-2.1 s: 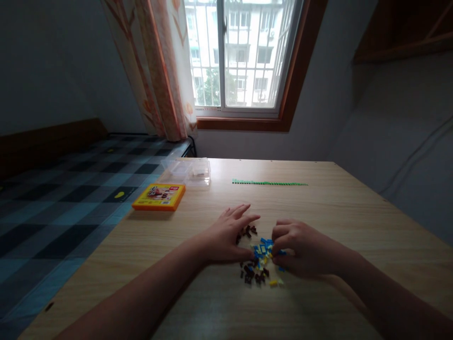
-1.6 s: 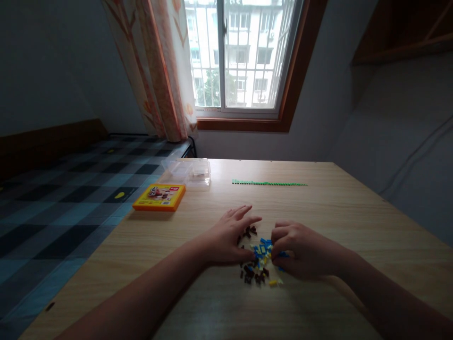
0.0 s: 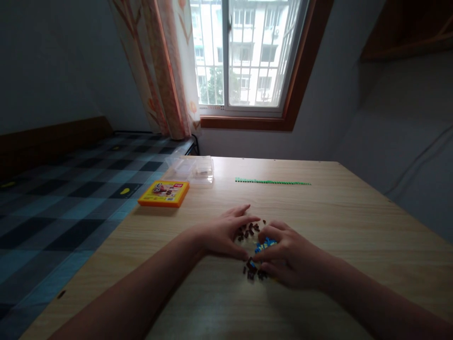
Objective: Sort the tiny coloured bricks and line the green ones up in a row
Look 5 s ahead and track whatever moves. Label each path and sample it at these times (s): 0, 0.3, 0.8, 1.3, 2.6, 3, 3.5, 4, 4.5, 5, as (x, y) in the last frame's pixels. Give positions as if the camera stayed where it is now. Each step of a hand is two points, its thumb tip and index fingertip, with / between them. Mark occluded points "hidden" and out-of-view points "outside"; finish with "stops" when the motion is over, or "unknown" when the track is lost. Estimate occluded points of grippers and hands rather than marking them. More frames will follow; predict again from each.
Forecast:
bunch of brown bricks: (253, 268) (254, 271) (254, 271) (257, 271) (249, 251) (248, 238) (250, 241) hidden hidden hidden
left hand: (244, 260)/(259, 219) (247, 247)/(257, 216) (243, 247)/(259, 218) (253, 278)/(266, 225) (254, 265)/(272, 225) (249, 249)/(264, 214) (255, 276)/(269, 222) (263, 280)/(275, 226) (266, 290)/(279, 232) unknown
right hand: (263, 268)/(254, 265) (262, 260)/(250, 248) (262, 274)/(256, 270) (268, 278)/(261, 275) (286, 234)/(274, 242) (276, 251)/(277, 261) (279, 268)/(269, 272) (279, 269)/(273, 276) (280, 273)/(275, 281) (279, 273)/(270, 281)

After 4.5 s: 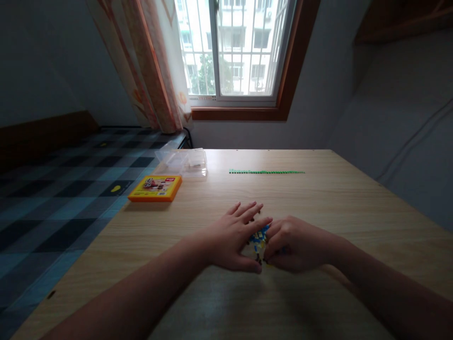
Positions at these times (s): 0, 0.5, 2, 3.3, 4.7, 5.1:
bunch of brown bricks: hidden hidden (250, 246) (244, 244) (242, 233) (242, 224)
right hand: (274, 259)/(269, 267) (272, 260)/(264, 267) (269, 257)/(263, 266) (278, 247)/(261, 257) (279, 218)/(267, 223) (278, 218)/(265, 223)

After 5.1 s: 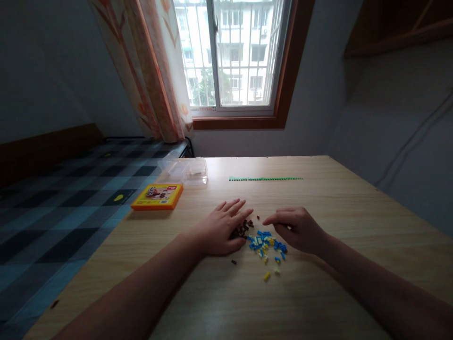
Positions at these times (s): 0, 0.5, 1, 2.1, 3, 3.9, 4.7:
left hand: (241, 242)/(254, 211) (245, 238)/(253, 208) (236, 263)/(246, 208) (232, 240)/(238, 209) (227, 219)/(238, 202) (227, 226)/(235, 202) (227, 225)/(231, 219)
right hand: (277, 224)/(265, 229) (270, 239)/(249, 237) (273, 233)/(252, 233) (281, 210)/(266, 210) (264, 221)/(247, 207) (261, 197)/(255, 204) (261, 197)/(257, 207)

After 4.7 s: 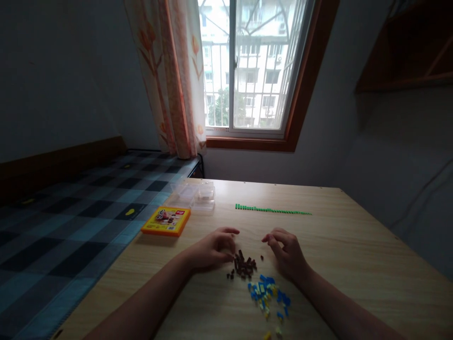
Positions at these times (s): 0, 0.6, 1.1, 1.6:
left hand: (232, 262)/(237, 254) (234, 267)/(239, 264) (227, 233)/(229, 235) (224, 230)/(223, 235)

